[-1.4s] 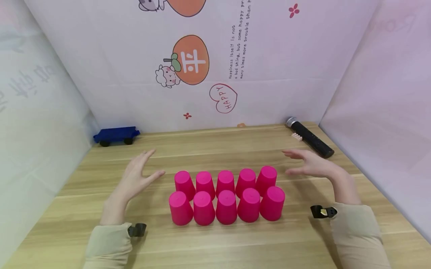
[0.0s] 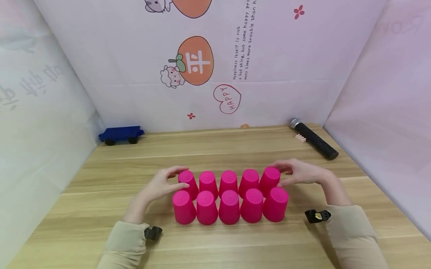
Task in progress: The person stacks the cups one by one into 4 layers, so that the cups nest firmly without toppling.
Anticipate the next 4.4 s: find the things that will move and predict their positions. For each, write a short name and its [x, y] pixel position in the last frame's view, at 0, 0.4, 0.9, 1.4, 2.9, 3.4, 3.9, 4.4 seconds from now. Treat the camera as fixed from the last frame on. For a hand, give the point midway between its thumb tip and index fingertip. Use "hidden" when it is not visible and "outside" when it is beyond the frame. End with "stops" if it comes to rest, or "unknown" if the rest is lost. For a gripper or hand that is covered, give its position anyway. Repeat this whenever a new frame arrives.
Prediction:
pink plastic cup: [269, 180] [270, 180] [270, 175] [259, 161] [235, 162] stops
pink plastic cup: [188, 183] [188, 183] [188, 183] [188, 183] [188, 183] [187, 183] [184, 181] [180, 171]
left hand: [193, 177] [193, 178] [191, 179] [192, 179] [192, 179] [191, 178] [188, 177] [186, 164]
right hand: [276, 177] [274, 178] [275, 171] [264, 154] [239, 158] [246, 151] [260, 161] [260, 172]

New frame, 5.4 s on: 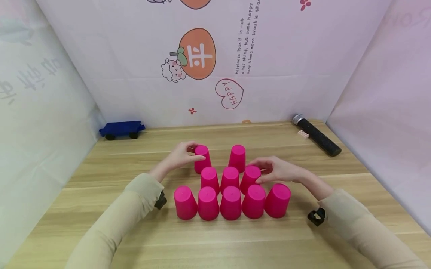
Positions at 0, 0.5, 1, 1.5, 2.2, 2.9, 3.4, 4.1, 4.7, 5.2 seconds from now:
pink plastic cup: [203, 159] [211, 159] [217, 159] stops
pink plastic cup: [251, 176] [251, 177] [252, 177] [252, 177] [251, 177] [267, 162] [264, 155] [256, 158] stops
left hand: [208, 153] [217, 154] [222, 154] [224, 154] [222, 151] [195, 157] [191, 170] [200, 172] [210, 172] [213, 174]
right hand: [256, 175] [255, 175] [256, 175] [255, 175] [255, 176] [273, 154] [269, 149] [262, 152] stops

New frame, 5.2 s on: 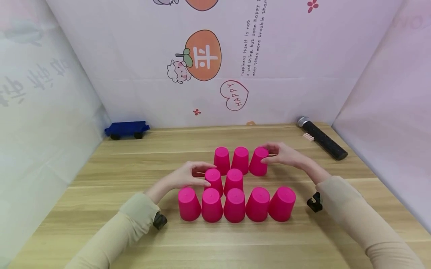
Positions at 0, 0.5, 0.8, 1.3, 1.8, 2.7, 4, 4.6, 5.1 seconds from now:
pink plastic cup: [213, 180] [208, 180] [199, 174] [200, 163] stops
pink plastic cup: [282, 203] [282, 203] [282, 203] [282, 203] [282, 203] [282, 204] [294, 180] [285, 149] [266, 139]
left hand: [217, 176] [213, 176] [203, 166] [205, 156] [207, 155] [207, 155] [186, 155] [180, 170] [178, 183]
right hand: [264, 155] [268, 152] [275, 150] [294, 161] [299, 192] [286, 197] [303, 173] [293, 139] [273, 128]

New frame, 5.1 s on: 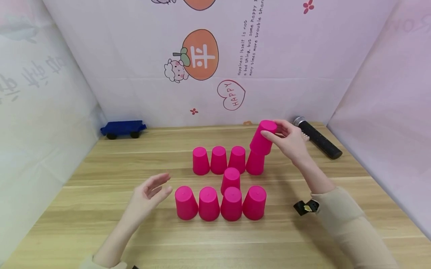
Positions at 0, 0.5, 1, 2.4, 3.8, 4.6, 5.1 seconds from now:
pink plastic cup: [263, 137] [251, 139] stops
pink plastic cup: [186, 203] [186, 203] [186, 202] [182, 199] [196, 142] [207, 141] [208, 140]
left hand: [175, 182] [184, 194] [188, 195] [186, 190] [199, 135] [212, 132] [212, 133]
right hand: [270, 127] [256, 129] [253, 131] [263, 133] [264, 194] [257, 196] [257, 196]

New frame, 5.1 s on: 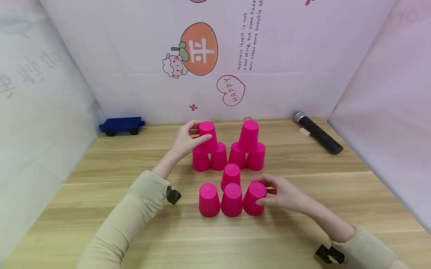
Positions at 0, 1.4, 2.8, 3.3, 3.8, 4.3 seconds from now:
pink plastic cup: [255, 198] [281, 176] [247, 104] [231, 110] [229, 129] [228, 135]
left hand: [212, 129] [193, 141] [204, 181] [212, 189] [216, 194] [215, 194]
right hand: [258, 192] [289, 168] [252, 92] [234, 100] [231, 121] [231, 127]

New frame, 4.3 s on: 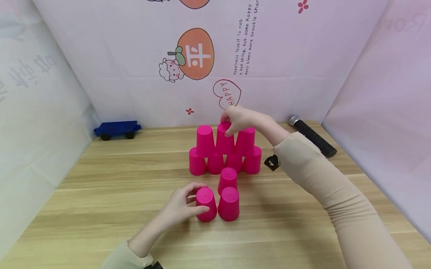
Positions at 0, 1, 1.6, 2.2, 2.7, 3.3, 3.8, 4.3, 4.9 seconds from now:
pink plastic cup: [206, 205] [201, 204] [183, 175] [184, 137] [195, 122] [212, 115] [216, 117] stops
left hand: [212, 197] [208, 195] [189, 165] [187, 126] [199, 110] [216, 103] [221, 105] unknown
right hand: [228, 130] [230, 118] [263, 131] [253, 185] [243, 197] [236, 199] [233, 200] [232, 200] [236, 198]

